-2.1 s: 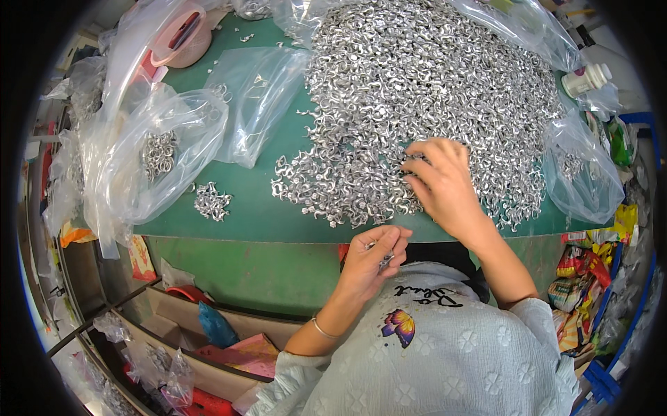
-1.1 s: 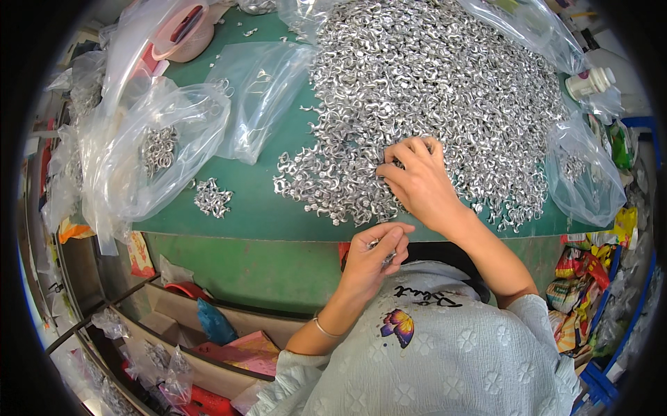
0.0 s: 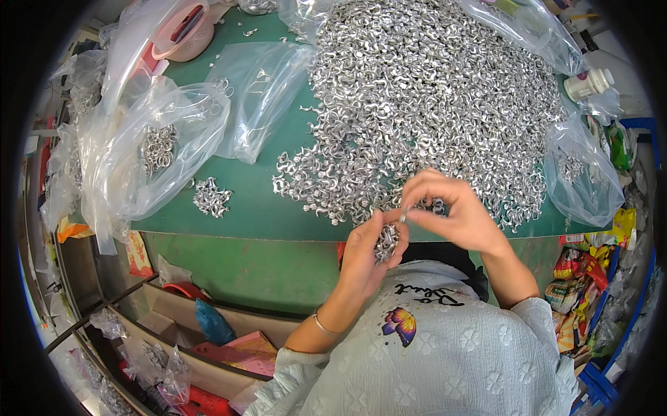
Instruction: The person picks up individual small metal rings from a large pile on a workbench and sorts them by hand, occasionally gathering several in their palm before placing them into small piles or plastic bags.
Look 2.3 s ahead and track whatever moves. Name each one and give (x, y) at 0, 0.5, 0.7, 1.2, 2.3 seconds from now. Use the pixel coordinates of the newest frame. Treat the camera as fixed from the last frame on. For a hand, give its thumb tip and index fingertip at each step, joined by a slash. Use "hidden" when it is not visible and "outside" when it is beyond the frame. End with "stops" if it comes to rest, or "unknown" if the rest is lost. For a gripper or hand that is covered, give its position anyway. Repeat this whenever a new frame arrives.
left hand: (385, 214)/(404, 215) (393, 226)/(409, 235) (381, 219)/(392, 244) (385, 220)/(392, 249) (404, 235)/(413, 233)
right hand: (412, 212)/(407, 205) (384, 187)/(372, 170) (410, 187)/(404, 172) (416, 185)/(411, 177) (379, 158)/(378, 150)

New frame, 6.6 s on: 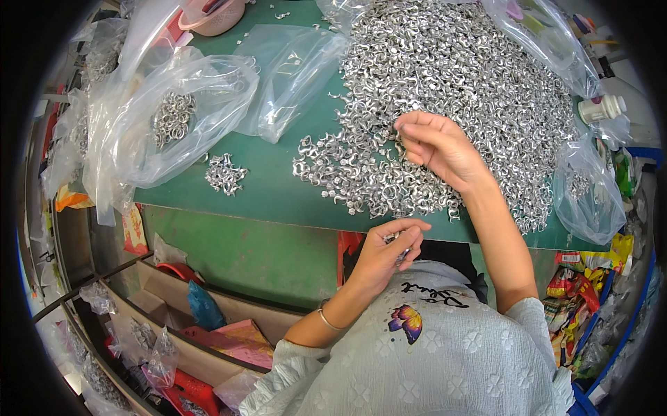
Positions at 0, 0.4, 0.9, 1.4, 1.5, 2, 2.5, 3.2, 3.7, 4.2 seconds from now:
right hand: (408, 129)/(398, 129) (389, 136)/(383, 140) (380, 151)/(383, 149) (398, 161)/(398, 156) (400, 160)/(400, 156) (395, 163)/(396, 157) (376, 164)/(378, 156) (383, 160)/(388, 160) (389, 183)/(395, 179) (398, 173)/(400, 168)

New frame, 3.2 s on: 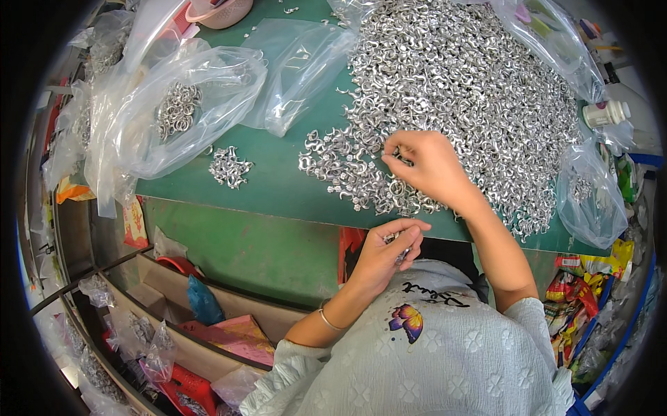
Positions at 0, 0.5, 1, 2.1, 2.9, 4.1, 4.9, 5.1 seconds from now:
handful of small silver metal rings: (399, 248) (401, 247) (401, 247) (401, 247) (406, 241) (404, 273) (349, 268) (349, 266)
left hand: (417, 231)/(427, 228) (419, 230)/(429, 230) (420, 230)/(429, 230) (420, 231)/(429, 230) (398, 209)/(423, 211) (413, 250)/(419, 266) (339, 246)/(349, 253) (338, 245)/(348, 252)
right hand: (390, 157)/(395, 157) (395, 180)/(401, 176) (404, 170)/(407, 166) (408, 175)/(404, 172) (431, 214)/(414, 215) (453, 264)/(447, 260) (415, 277)/(406, 268) (413, 271)/(411, 262)

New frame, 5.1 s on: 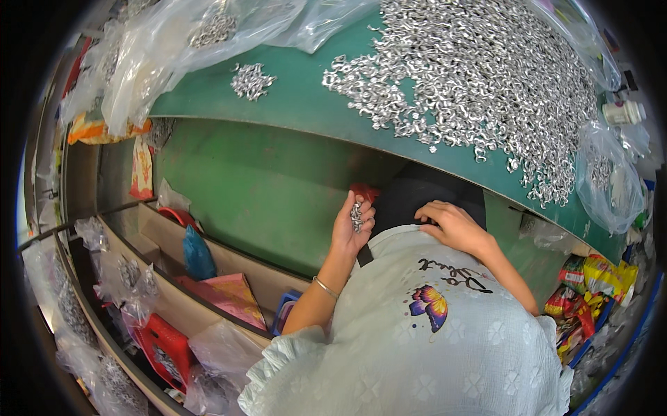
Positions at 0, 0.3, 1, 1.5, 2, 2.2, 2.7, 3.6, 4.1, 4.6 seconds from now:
handful of small silver metal rings: (356, 215) (345, 215) (339, 204) (386, 211) (465, 160) (462, 136) (496, 118) (490, 120) (496, 126) (561, 57)
left hand: (348, 192)/(357, 200) (334, 192)/(343, 198) (330, 179)/(337, 187) (382, 176)/(389, 190) (457, 120)/(470, 139) (447, 102)/(463, 113) (492, 95)/(503, 97) (484, 67)/(470, 44) (503, 79)/(519, 74) (461, 87)/(474, 76)
right hand: (425, 227)/(423, 217) (453, 206)/(449, 194) (478, 226)/(480, 214) (483, 233)/(483, 219) (488, 190)/(486, 177) (486, 173)/(488, 143) (526, 109)/(503, 86) (503, 99)/(487, 84) (500, 102)/(495, 101) (560, 39)/(558, 35)

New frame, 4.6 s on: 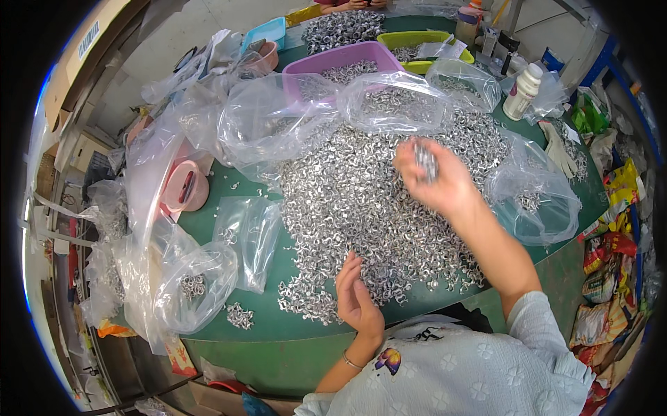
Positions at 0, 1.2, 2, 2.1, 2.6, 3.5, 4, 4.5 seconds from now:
small silver metal ring: hidden hidden hidden hidden hidden hidden (341, 262) (332, 285)
left hand: (355, 281)/(360, 266) (371, 284)/(368, 271) (339, 289)/(332, 277) (335, 291)/(328, 278) (333, 274)/(328, 269) (324, 272)/(316, 267) (318, 278)/(316, 273) (328, 290)/(332, 275)
right hand: (417, 139)/(411, 141) (402, 296)/(395, 278) (378, 282)/(372, 278) (380, 282)/(374, 278) (383, 281)/(378, 278) (338, 265)/(336, 260) (346, 263)/(346, 258) (343, 283)/(340, 276)

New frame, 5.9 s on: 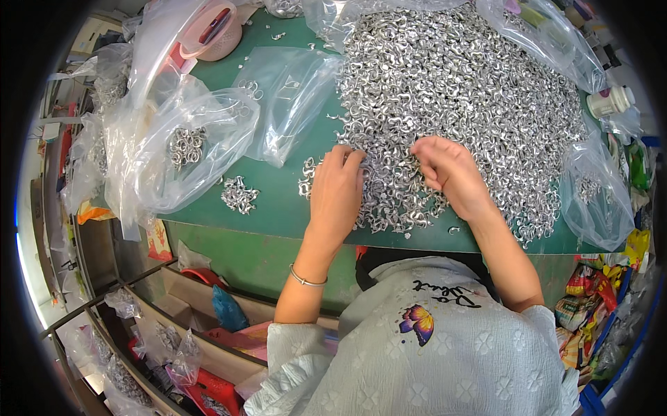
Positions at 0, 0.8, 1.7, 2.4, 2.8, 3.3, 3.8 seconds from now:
small silver metal ring: hidden hidden hidden (386, 173) (419, 161) (589, 119) hidden
left hand: (359, 170)/(360, 156) (348, 168)/(349, 161) (348, 166)/(341, 153) (374, 176)/(377, 173) (369, 169)/(366, 156) (366, 166)/(365, 147) (364, 176)/(364, 156)
right hand: (420, 154)/(408, 152) (400, 174)/(403, 169) (431, 162)/(434, 162) (403, 176)/(395, 176) (419, 165)/(418, 168) (586, 120)/(586, 121) (560, 87)/(551, 84)

